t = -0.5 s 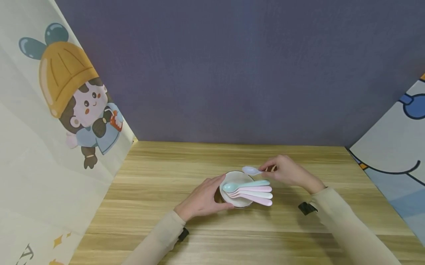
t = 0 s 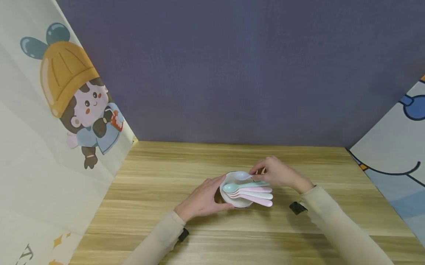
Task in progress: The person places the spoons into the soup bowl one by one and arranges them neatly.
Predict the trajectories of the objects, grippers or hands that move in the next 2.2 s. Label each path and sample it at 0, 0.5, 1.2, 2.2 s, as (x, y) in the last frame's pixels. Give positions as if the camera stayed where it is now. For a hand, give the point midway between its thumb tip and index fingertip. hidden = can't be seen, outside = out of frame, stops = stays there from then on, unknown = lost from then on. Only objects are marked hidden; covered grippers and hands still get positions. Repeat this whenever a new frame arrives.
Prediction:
light purple plastic spoon: (250, 177) (243, 181) (240, 184) (238, 185)
right hand: (253, 179) (247, 183) (243, 185) (242, 185)

